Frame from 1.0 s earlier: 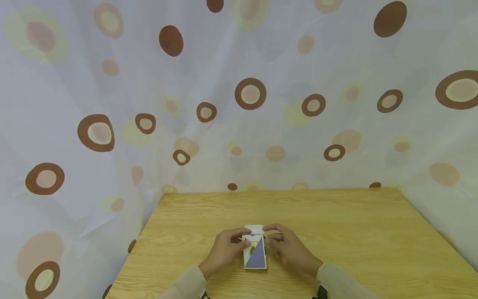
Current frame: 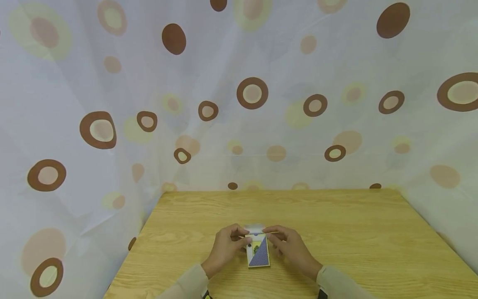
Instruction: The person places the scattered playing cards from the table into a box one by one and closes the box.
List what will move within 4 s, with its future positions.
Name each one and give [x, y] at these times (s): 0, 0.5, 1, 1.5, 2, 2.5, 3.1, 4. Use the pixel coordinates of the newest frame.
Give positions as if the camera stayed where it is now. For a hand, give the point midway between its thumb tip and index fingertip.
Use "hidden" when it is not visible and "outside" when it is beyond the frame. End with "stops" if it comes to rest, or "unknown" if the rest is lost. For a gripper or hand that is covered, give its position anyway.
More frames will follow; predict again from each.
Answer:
blue and white playing card box: [258, 251] [258, 252] [257, 251] [257, 251] [257, 251] [258, 252] [258, 252] [269, 249]
left hand: [255, 234] [255, 233] [253, 233] [253, 230] [253, 227] [254, 230] [253, 233] [270, 246]
right hand: [269, 230] [270, 232] [268, 229] [269, 226] [268, 226] [267, 233] [267, 243] [276, 244]

